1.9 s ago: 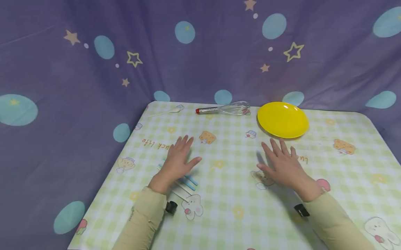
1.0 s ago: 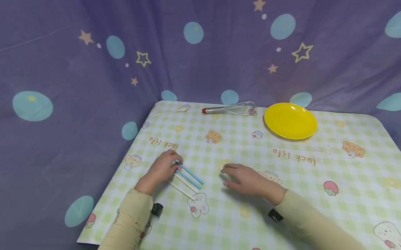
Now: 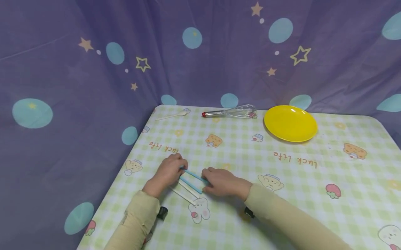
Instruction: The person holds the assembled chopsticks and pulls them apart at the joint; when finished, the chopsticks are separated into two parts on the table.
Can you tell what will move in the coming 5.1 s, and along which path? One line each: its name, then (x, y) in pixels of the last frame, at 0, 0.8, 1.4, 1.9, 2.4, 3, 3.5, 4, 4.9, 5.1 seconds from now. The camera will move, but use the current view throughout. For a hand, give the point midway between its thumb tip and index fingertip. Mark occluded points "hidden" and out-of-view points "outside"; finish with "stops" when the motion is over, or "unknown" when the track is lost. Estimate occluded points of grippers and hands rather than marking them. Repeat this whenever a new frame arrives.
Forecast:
blue chopstick tip half: (185, 170) (189, 170) (205, 167) (222, 169) (229, 170) (232, 170) (231, 169) (226, 162) (239, 155) (241, 154)
blue chopstick handle half: (200, 179) (207, 175) (224, 167) (243, 169) (249, 173) (252, 172) (255, 170) (258, 170) (259, 178) (259, 178)
left hand: (181, 171) (186, 171) (203, 169) (220, 170) (234, 172) (239, 172) (235, 170) (227, 162) (236, 154) (238, 153)
right hand: (199, 184) (208, 175) (224, 169) (239, 169) (240, 174) (240, 173) (243, 171) (250, 170) (253, 179) (252, 180)

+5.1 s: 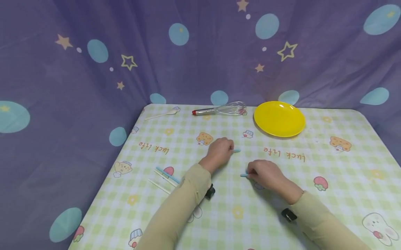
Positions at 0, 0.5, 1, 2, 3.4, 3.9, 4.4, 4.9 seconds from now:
blue chopstick tip half: (164, 172) (164, 172) (164, 172) (164, 172) (171, 176) (173, 175) (179, 174) (187, 171)
blue chopstick handle half: (177, 181) (177, 181) (177, 181) (177, 181) (188, 186) (192, 185) (200, 184) (210, 181)
left hand: (229, 151) (229, 152) (220, 153) (190, 166) (166, 175) (167, 175) (174, 172) (182, 170)
right hand: (243, 177) (243, 177) (241, 175) (218, 177) (187, 188) (188, 188) (194, 186) (204, 182)

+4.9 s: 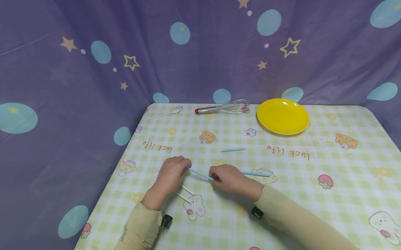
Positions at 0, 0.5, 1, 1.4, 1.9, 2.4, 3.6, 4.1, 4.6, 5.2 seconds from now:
blue chopstick tip half: (190, 169) (205, 170) (220, 171) (223, 170) (226, 169) (225, 168) (225, 160) (230, 153) (235, 151) (236, 150)
blue chopstick handle half: (208, 178) (223, 171) (237, 171) (240, 169) (242, 167) (242, 164) (248, 155) (251, 160) (250, 167) (251, 168)
left hand: (185, 169) (203, 171) (221, 172) (228, 171) (230, 170) (230, 169) (224, 161) (226, 152) (229, 150) (230, 149)
right hand: (207, 180) (225, 174) (228, 173) (231, 171) (234, 170) (234, 169) (242, 160) (250, 164) (249, 170) (249, 170)

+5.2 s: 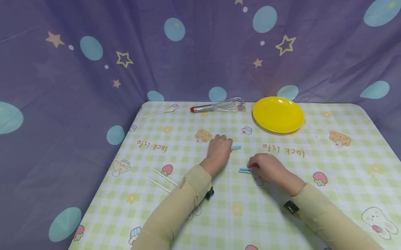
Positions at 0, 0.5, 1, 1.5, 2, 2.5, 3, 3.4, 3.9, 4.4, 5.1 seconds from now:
white chopstick tip half: (161, 174) (161, 174) (161, 174) (161, 174) (163, 176) (165, 178) (173, 174) (190, 172) (210, 172) (220, 171) (226, 171)
white chopstick handle half: (174, 183) (174, 183) (174, 183) (174, 183) (174, 183) (175, 195) (187, 189) (206, 184) (226, 180) (239, 176) (246, 174)
left hand: (226, 147) (225, 147) (213, 148) (197, 159) (176, 170) (161, 177) (169, 174) (189, 171) (210, 171) (225, 171) (230, 171)
right hand: (245, 169) (244, 170) (238, 170) (227, 174) (212, 183) (200, 188) (205, 181) (209, 175) (218, 174) (226, 172) (232, 171)

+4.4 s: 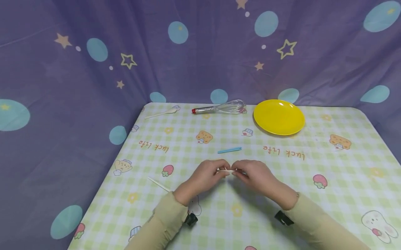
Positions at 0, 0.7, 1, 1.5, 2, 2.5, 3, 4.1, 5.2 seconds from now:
white chopstick tip half: (221, 170) (226, 170) (226, 169) (227, 170) (227, 170) (226, 172) (228, 170) (229, 171) (226, 154)
white chopstick handle half: (240, 172) (246, 170) (246, 170) (246, 171) (246, 171) (246, 172) (247, 170) (249, 171) (252, 163)
left hand: (226, 172) (231, 171) (231, 171) (231, 172) (232, 172) (231, 173) (232, 172) (232, 173) (224, 153)
right hand: (227, 172) (233, 171) (233, 170) (233, 171) (233, 172) (232, 173) (233, 173) (236, 172) (249, 163)

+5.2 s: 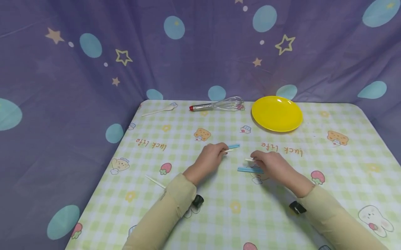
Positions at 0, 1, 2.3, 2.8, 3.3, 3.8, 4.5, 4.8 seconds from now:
left hand: (223, 150) (227, 148) (217, 150) (207, 161) (189, 168) (169, 172) (151, 182) (154, 182)
right hand: (248, 160) (244, 166) (242, 167) (234, 169) (225, 171) (212, 178) (207, 182) (207, 183)

